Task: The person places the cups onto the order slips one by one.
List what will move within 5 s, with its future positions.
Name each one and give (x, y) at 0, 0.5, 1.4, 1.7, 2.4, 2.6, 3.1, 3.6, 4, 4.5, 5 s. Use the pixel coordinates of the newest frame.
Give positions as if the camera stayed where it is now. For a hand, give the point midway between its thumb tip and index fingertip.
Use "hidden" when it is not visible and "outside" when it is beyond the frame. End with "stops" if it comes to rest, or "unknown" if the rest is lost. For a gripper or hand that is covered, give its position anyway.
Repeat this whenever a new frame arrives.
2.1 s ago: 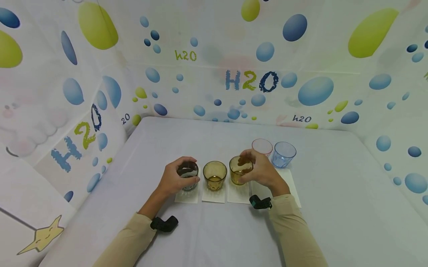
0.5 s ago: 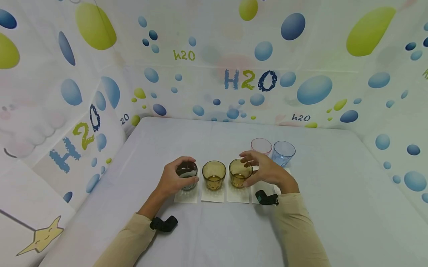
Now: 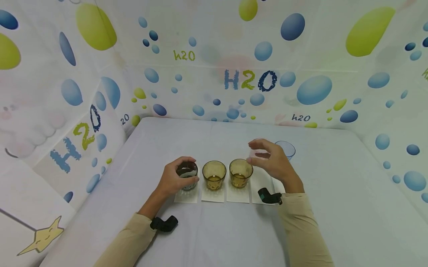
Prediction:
right hand: (243, 153) (256, 143) (264, 141) (261, 140) (258, 142) (258, 143) (256, 144) (256, 145) (256, 146) (253, 145) (254, 141)

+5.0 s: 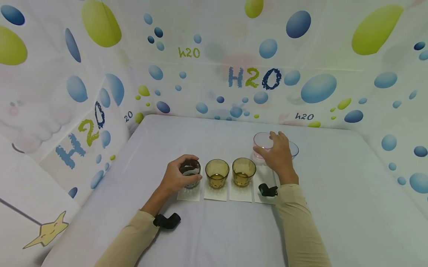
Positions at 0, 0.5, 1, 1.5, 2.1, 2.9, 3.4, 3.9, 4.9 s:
pink glass cup: (263, 146) (264, 144) (264, 143) (266, 141) (268, 142) (269, 143) (272, 146) (271, 152) (270, 158)
right hand: (258, 140) (258, 138) (259, 137) (260, 135) (262, 135) (263, 137) (265, 140) (263, 149) (263, 155)

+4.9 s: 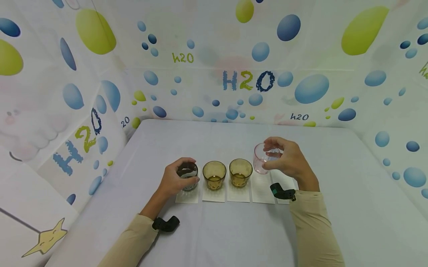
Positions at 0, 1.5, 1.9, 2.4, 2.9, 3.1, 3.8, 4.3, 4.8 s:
pink glass cup: (265, 158) (263, 167) (263, 169) (264, 170) stops
right hand: (258, 156) (256, 165) (256, 166) (257, 168) (258, 170) (258, 169) (261, 157) (272, 144) (275, 143)

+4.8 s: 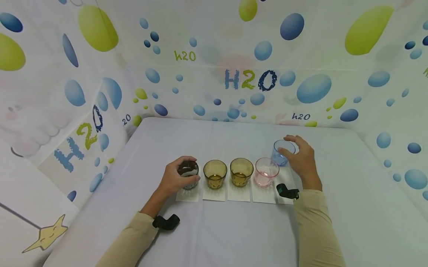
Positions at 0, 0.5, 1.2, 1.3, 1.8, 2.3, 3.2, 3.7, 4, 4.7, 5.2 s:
blue glass cup: (283, 152) (283, 152) (283, 152) (283, 153) (283, 152) (284, 152) (288, 145) (291, 141) (292, 140) (294, 142) (289, 140)
right hand: (276, 143) (280, 140) (279, 146) (279, 146) (279, 146) (280, 145) (283, 138) (286, 134) (287, 134) (289, 134) (284, 134)

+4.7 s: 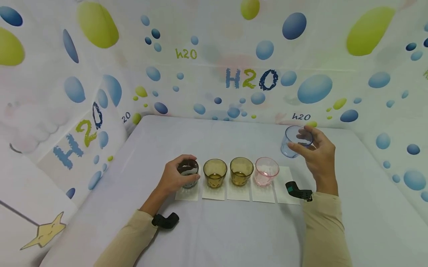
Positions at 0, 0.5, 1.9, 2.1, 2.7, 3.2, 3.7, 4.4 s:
blue glass cup: (296, 142) (291, 140) (294, 158) (294, 163) (292, 169) (291, 170) (290, 173) (290, 174)
right hand: (290, 134) (285, 134) (287, 155) (287, 159) (284, 166) (284, 167) (282, 170) (283, 171)

